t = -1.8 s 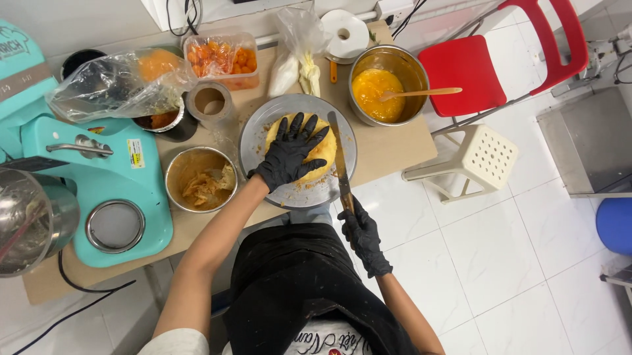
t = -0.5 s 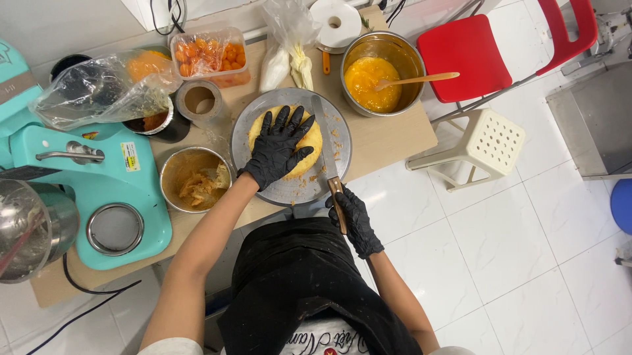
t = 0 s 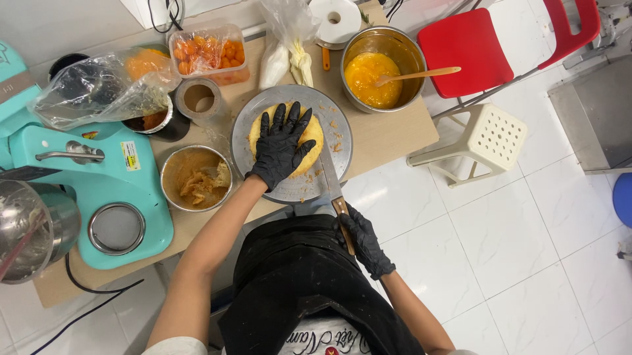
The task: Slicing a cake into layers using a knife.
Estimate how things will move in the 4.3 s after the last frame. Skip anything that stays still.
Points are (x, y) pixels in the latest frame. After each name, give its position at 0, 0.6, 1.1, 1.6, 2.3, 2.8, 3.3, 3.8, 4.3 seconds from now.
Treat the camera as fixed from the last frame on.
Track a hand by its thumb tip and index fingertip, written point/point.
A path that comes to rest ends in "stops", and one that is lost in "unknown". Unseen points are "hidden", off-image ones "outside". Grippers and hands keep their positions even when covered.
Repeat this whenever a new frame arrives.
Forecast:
long serrated knife with wooden handle: (334, 185) (330, 190) (320, 171) (315, 174) (323, 183) (331, 198) (318, 174) (324, 187) (336, 204)
round sponge cake layer with browned top: (286, 139) (286, 142) (287, 144) (285, 139) (289, 143) (291, 141) (293, 146) (296, 145) (299, 142)
left hand: (311, 142)/(308, 112) (313, 138)/(299, 108) (315, 135)/(291, 109) (310, 142)/(290, 112) (311, 142)/(306, 110) (311, 134)/(298, 105) (310, 137)/(306, 103) (313, 134)/(303, 102) (312, 128)/(291, 100)
right hand: (343, 215)/(338, 202) (341, 220)/(336, 205) (332, 200)/(327, 188) (324, 204)/(318, 193) (333, 212)/(328, 198) (344, 228)/(337, 215) (333, 202)/(325, 191) (335, 216)/(329, 203) (349, 233)/(342, 218)

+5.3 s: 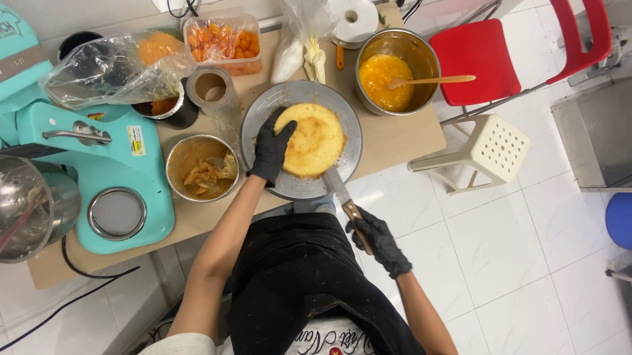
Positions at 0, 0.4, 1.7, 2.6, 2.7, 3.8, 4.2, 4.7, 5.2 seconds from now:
long serrated knife with wooden handle: (342, 191) (343, 197) (350, 204) (330, 181) (327, 175) (324, 164) (355, 147) (363, 166) (351, 164)
round sponge cake layer with browned top: (309, 139) (292, 137) (303, 140) (310, 135) (309, 131) (279, 135) (185, 166) stops
left hand: (296, 124)/(291, 110) (274, 126)/(267, 115) (284, 129)/(267, 109) (295, 156)/(271, 145) (296, 158)/(272, 146) (258, 141)/(265, 129) (179, 170)/(172, 159) (211, 150)/(164, 126) (317, 117)/(301, 88)
right hand: (358, 220)/(349, 208) (363, 224)/(353, 212) (369, 234)/(360, 220) (341, 211)/(336, 197) (340, 207)/(334, 194) (344, 197)/(341, 174) (365, 188)/(365, 170) (371, 198)/(367, 186) (360, 196)/(355, 183)

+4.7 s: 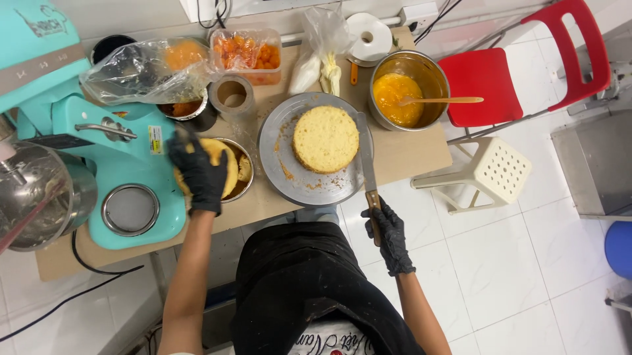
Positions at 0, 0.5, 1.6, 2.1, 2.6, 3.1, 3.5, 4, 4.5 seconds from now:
long serrated knife with wooden handle: (369, 177) (357, 174) (339, 163) (339, 176) (340, 195) (338, 203) (327, 184) (350, 207) (352, 218)
round pale sponge cake layer: (326, 139) (322, 140) (311, 147) (311, 147) (309, 146) (309, 149) (310, 147) (317, 148) (318, 147)
left hand: (223, 153)/(181, 127) (327, 128)/(313, 99) (329, 157)/(334, 128) (332, 156)/(331, 124) (332, 150)/(323, 119) (333, 144)/(315, 117) (336, 149)/(314, 117) (333, 147)/(332, 118) (332, 137)/(319, 109)
right hand: (376, 209)/(372, 197) (365, 205)/(361, 193) (349, 193)/(345, 181) (348, 204)/(344, 192) (349, 225)/(347, 211) (349, 235)/(347, 219) (338, 213)/(335, 200) (363, 237)/(357, 223) (364, 245)/(359, 230)

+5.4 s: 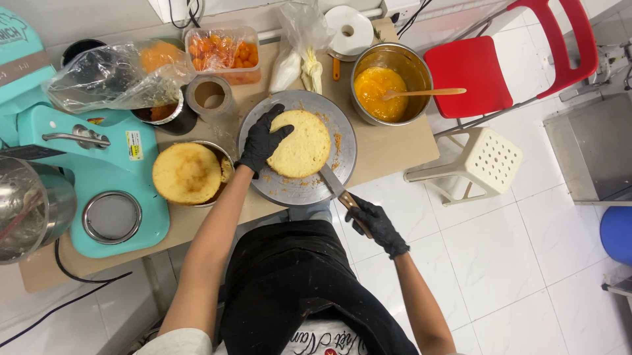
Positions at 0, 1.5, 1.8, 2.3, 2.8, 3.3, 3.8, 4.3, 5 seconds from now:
long serrated knife with wooden handle: (334, 182) (340, 190) (326, 179) (330, 193) (324, 182) (302, 170) (297, 164) (358, 165) (365, 170)
round pale sponge cake layer: (297, 143) (300, 144) (304, 143) (304, 139) (307, 142) (307, 139) (307, 127) (251, 122) (173, 166)
left hand: (291, 128)/(281, 107) (289, 133)/(272, 113) (291, 139)/(275, 125) (286, 139)/(270, 128) (286, 128)/(265, 112) (288, 142)/(268, 130) (266, 127)/(287, 123) (275, 131)/(269, 118) (180, 161)/(162, 163)
right hand: (354, 210)/(347, 195) (358, 221)/(352, 206) (337, 209)/(333, 196) (343, 224)/(339, 211) (341, 213)/(336, 200) (316, 198)/(311, 186) (327, 196)/(310, 188) (381, 201)/(360, 186) (377, 202)/(373, 190)

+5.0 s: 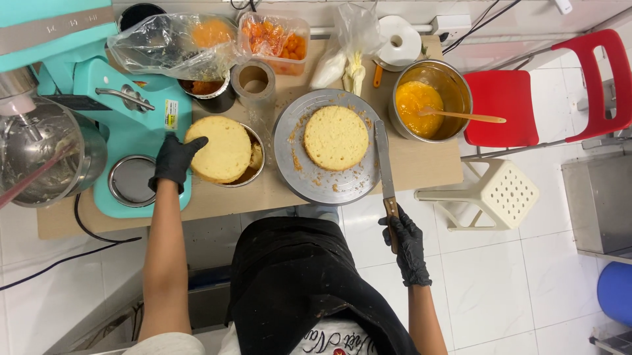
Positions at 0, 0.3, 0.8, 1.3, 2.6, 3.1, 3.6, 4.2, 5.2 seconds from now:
long serrated knife with wooden handle: (387, 184) (386, 185) (378, 188) (375, 190) (394, 178) (359, 194) (346, 199) (339, 195) (276, 186)
round pale sponge cake layer: (218, 149) (230, 155) (228, 154) (199, 158) stops
round pale sponge cake layer: (336, 137) (336, 137) (336, 137) (336, 137) (233, 152) stops
left hand: (206, 141)/(188, 139) (233, 143)/(217, 134) (223, 143)/(201, 128) (245, 130)/(218, 111) (245, 140)/(222, 118) (272, 160)/(289, 173) (269, 176)/(298, 179) (295, 190)/(320, 198) (242, 149)/(247, 135)
right hand: (394, 219)/(391, 205) (392, 219)/(389, 206) (384, 223)/(386, 206) (379, 226)/(381, 208) (395, 210)/(399, 195) (365, 230)/(365, 214) (352, 235)/(353, 219) (345, 231)/(345, 217) (294, 217)/(291, 204)

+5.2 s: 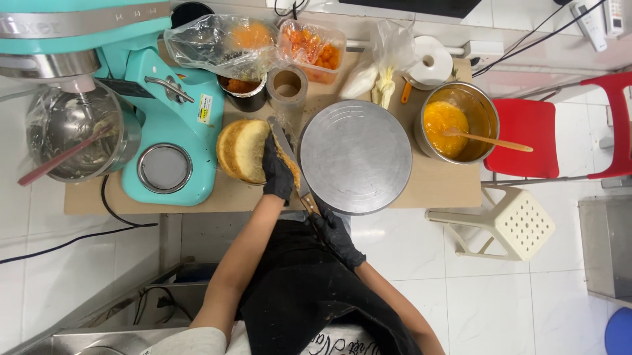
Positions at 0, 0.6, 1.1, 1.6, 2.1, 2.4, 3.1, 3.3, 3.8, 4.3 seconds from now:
long serrated knife with wooden handle: (299, 182) (285, 159) (393, 180) (390, 199) (342, 199) (394, 192) (362, 207) (355, 203) (315, 191) (295, 170)
left hand: (269, 141)/(275, 128) (256, 125)/(261, 116) (304, 146)/(305, 144) (314, 196)/(320, 204) (310, 194)/(328, 210) (287, 174)/(301, 173) (304, 180)/(323, 194) (322, 193)/(344, 209) (277, 164)/(295, 160) (271, 172)/(273, 162)
right hand: (313, 215)/(311, 202) (293, 205)/(299, 180) (389, 221)/(395, 203) (387, 237)/(391, 221) (353, 239)/(352, 223) (387, 229)/(392, 213) (367, 245)/(367, 230) (362, 242)/(362, 229) (331, 224)/(331, 212) (309, 212)/(310, 187)

